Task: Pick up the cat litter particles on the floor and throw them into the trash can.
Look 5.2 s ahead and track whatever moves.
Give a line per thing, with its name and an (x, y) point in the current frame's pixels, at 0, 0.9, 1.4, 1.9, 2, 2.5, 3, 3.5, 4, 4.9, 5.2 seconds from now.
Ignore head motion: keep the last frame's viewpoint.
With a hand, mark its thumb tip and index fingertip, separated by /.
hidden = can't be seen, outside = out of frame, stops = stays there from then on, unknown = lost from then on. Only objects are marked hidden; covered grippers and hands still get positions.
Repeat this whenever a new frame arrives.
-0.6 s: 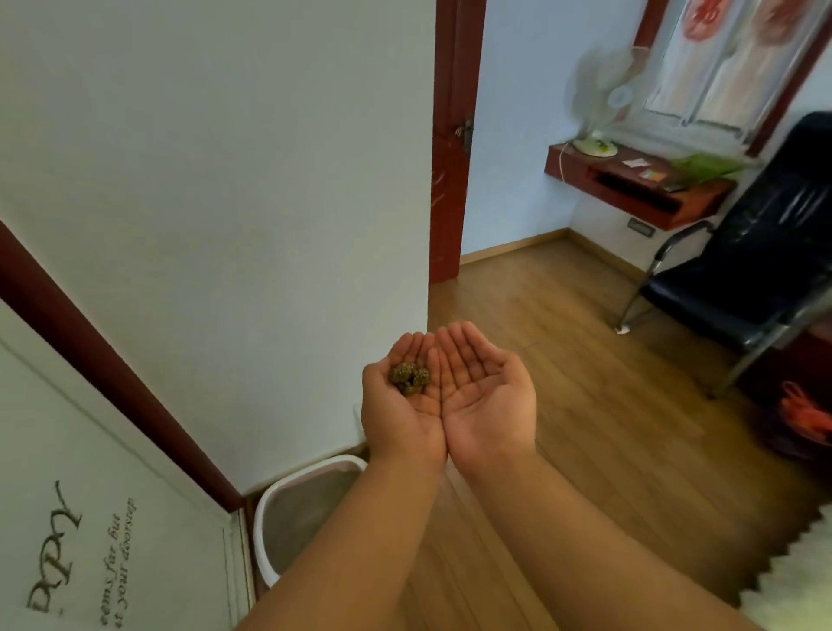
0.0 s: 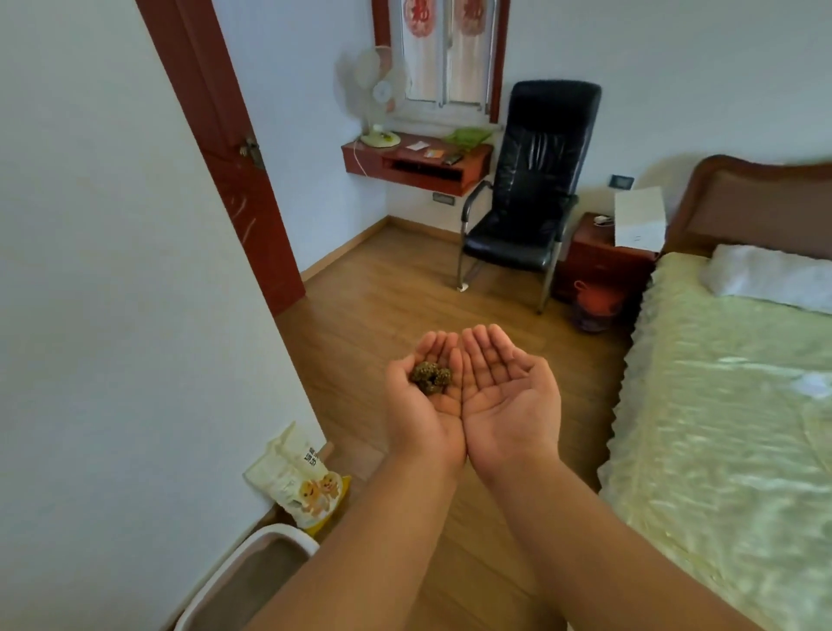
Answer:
clump of brown cat litter particles: (430, 377) (581, 277) (573, 215) (591, 189) (602, 181) (649, 163) (649, 158) (642, 142) (660, 137) (643, 183) (626, 223)
left hand: (425, 360)/(442, 340) (579, 264)/(597, 256) (572, 206)/(591, 198) (589, 180)/(607, 174) (602, 172)/(618, 166) (647, 154)/(661, 148) (645, 151)/(658, 146) (641, 136)/(652, 133) (661, 131)/(668, 129) (643, 178)/(649, 176) (627, 219)/(632, 219)
right hand: (509, 357)/(485, 334) (649, 274)/(631, 256) (625, 213)/(617, 200) (637, 185)/(631, 174) (649, 176)/(642, 166) (693, 158)/(682, 149) (686, 152)/(677, 147) (676, 136)/(669, 131) (689, 132)/(682, 128) (668, 180)/(661, 177) (647, 223)/(642, 219)

